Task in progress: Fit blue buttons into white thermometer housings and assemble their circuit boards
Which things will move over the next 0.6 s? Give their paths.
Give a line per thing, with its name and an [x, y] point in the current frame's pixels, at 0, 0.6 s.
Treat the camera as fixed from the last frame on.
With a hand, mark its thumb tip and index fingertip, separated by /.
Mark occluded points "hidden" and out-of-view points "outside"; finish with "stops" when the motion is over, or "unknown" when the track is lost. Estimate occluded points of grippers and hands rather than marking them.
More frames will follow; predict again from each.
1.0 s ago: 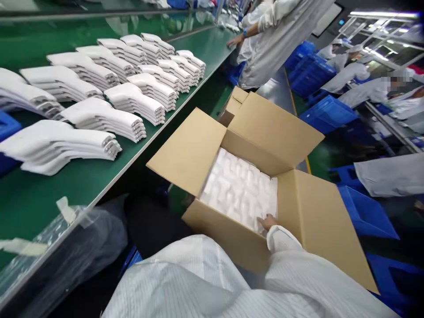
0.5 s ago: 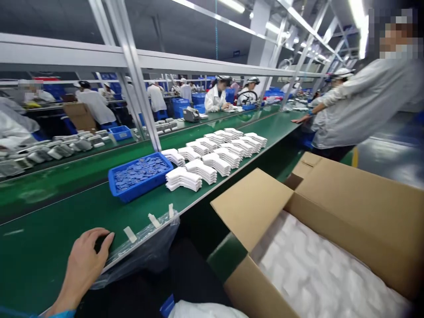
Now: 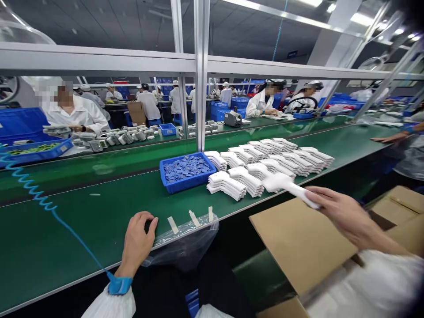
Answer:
white thermometer housing stack: [286, 185] [226, 177]
right hand: [308, 192]/[303, 191] [230, 183]/[234, 176]

